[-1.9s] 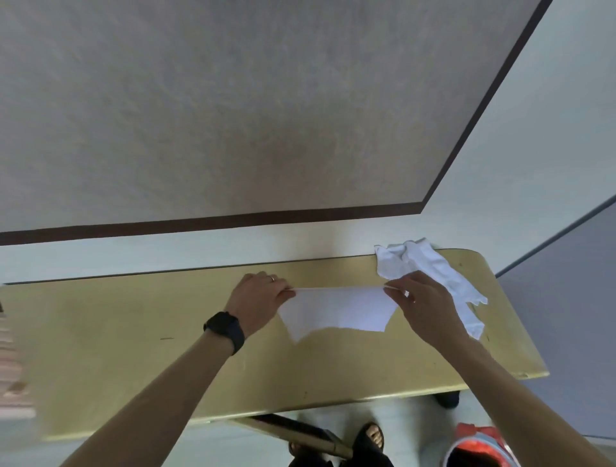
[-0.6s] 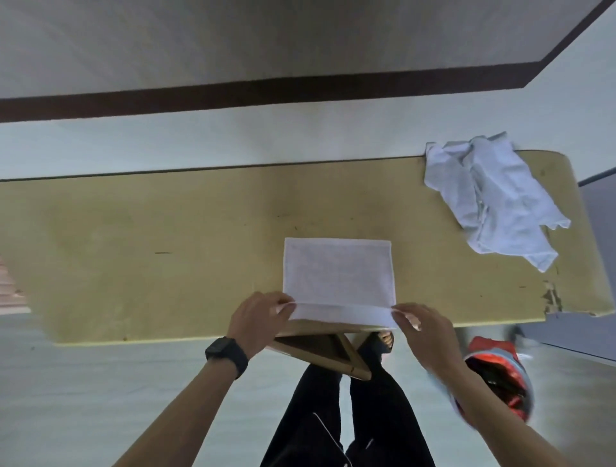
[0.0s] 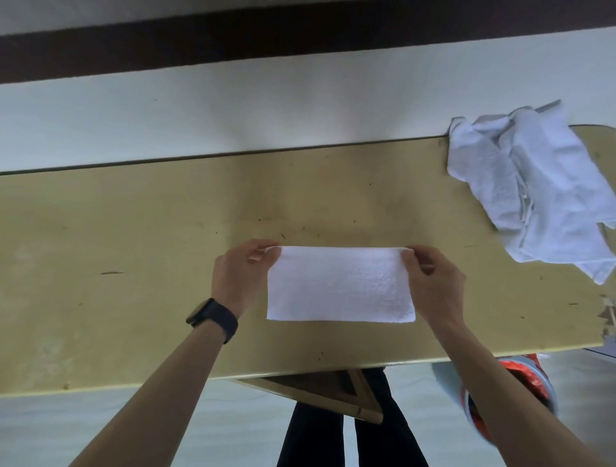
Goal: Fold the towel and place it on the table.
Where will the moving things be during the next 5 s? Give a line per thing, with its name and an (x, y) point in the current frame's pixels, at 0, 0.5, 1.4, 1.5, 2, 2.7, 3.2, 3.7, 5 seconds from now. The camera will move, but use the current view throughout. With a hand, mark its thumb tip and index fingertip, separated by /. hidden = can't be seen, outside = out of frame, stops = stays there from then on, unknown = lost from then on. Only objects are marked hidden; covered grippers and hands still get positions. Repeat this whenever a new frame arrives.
small white towel: (340, 284) (337, 284) (329, 257) (331, 256) (334, 306) (333, 277) (330, 272) (335, 271) hidden
left hand: (276, 246)/(280, 242) (271, 249)/(277, 246) (307, 332)/(304, 313) (313, 344)/(310, 314) (296, 370)/(317, 369) (308, 254)/(303, 254) (300, 241)/(298, 240) (307, 250)/(286, 251) unknown
right hand: (410, 252)/(404, 248) (405, 248)/(406, 247) (341, 277)/(340, 248) (346, 324)/(346, 288) (373, 359)/(359, 353) (369, 247)/(365, 252) (363, 233)/(364, 245) (352, 246)/(371, 243) unknown

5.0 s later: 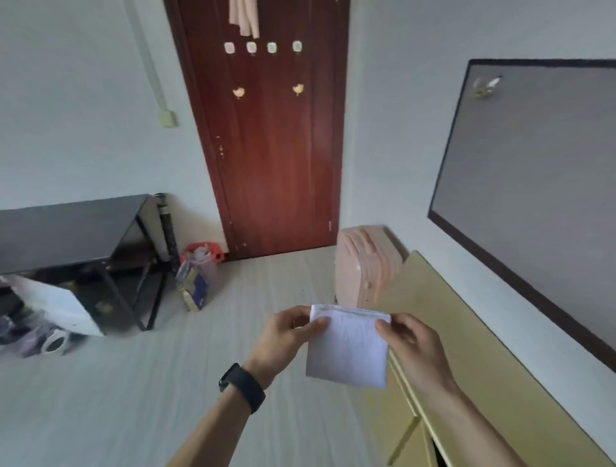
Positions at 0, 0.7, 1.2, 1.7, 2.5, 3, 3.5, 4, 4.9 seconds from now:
small white towel: (348, 346) outside outside outside outside outside outside outside outside
left hand: (329, 319)/(329, 327) outside outside outside outside outside outside outside outside
right hand: (379, 328)/(380, 333) outside outside outside outside outside outside outside outside

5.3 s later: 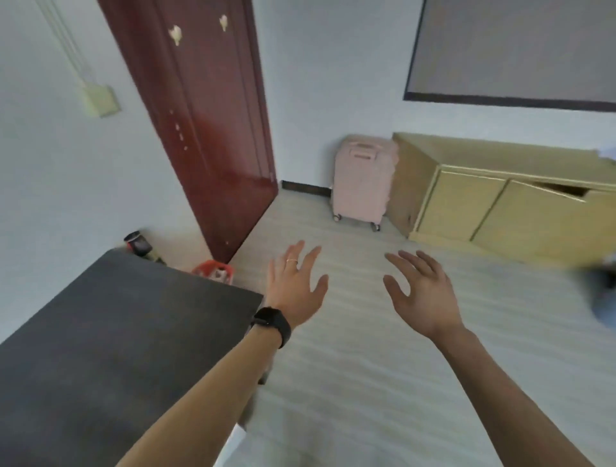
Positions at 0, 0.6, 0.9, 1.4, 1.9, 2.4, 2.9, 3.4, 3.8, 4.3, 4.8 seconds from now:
small white towel with label: hidden outside outside outside outside outside outside outside outside outside (606, 123)
left hand: (326, 275)/(319, 246) (537, 122)/(542, 98) (604, 100)/(613, 79) outside outside outside/(614, 145) (599, 168)/(592, 161) (615, 146)/(607, 143) outside outside (578, 118)/(574, 122)
right hand: (388, 276)/(389, 257) outside outside outside outside outside outside outside outside outside outside

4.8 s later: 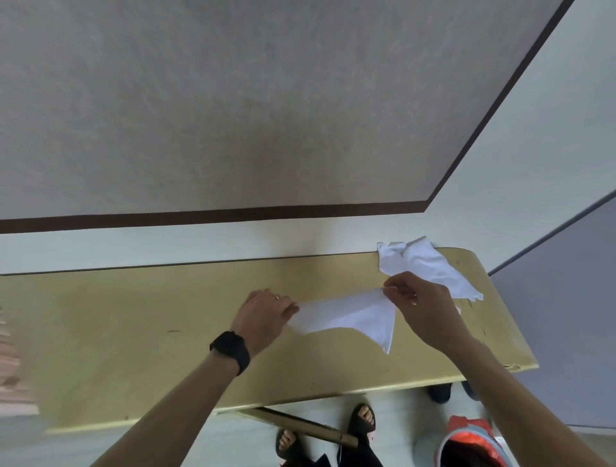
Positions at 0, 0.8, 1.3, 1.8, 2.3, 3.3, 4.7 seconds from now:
small white towel with label: (348, 314) (303, 318) (309, 362) (309, 356) (307, 357) (298, 323) (307, 329)
left hand: (293, 304)/(294, 302) (256, 344)/(259, 346) (267, 386)/(267, 384) (270, 329)/(271, 328) (269, 330)/(269, 331) (277, 356)/(274, 368) (291, 316)/(288, 315)
right hand: (389, 291)/(386, 291) (359, 347)/(357, 344) (357, 374)/(355, 374) (353, 331)/(349, 330) (352, 335)/(348, 331) (301, 316)/(300, 298) (324, 314)/(324, 317)

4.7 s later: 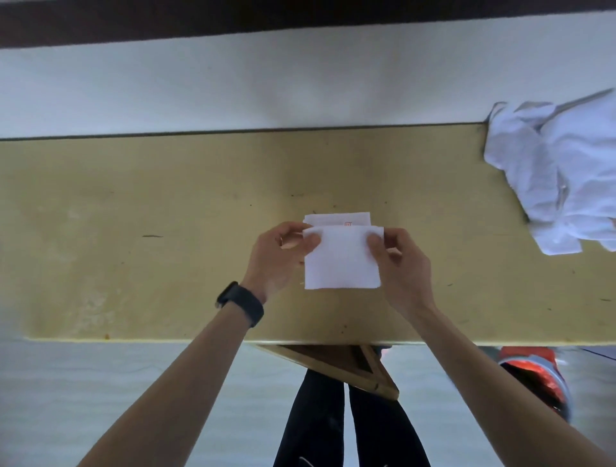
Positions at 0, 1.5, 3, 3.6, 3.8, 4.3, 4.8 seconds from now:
small white towel with label: (343, 254) (334, 245) hidden hidden hidden hidden hidden
left hand: (318, 235)/(313, 231) (313, 223)/(295, 221) unknown
right hand: (374, 235)/(373, 239) (355, 240)/(374, 216) unknown

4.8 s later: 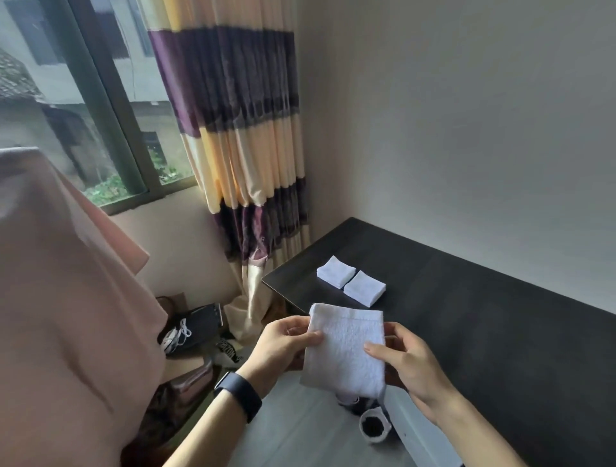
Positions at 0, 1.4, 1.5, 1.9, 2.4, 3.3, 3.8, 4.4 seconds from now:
small white towel with label: (344, 350) (334, 238) (334, 238) (333, 232) (334, 242) (336, 253) hidden hidden
left hand: (322, 337)/(322, 331) (331, 261)/(329, 263) (330, 261)/(329, 262) (329, 265)/(336, 255) (331, 272)/(336, 262) (472, 400)/(508, 382) unknown
right hand: (367, 344)/(368, 335) (347, 269)/(348, 271) (347, 269)/(349, 271) (337, 265)/(348, 266) (337, 274)/(350, 271) outside unknown

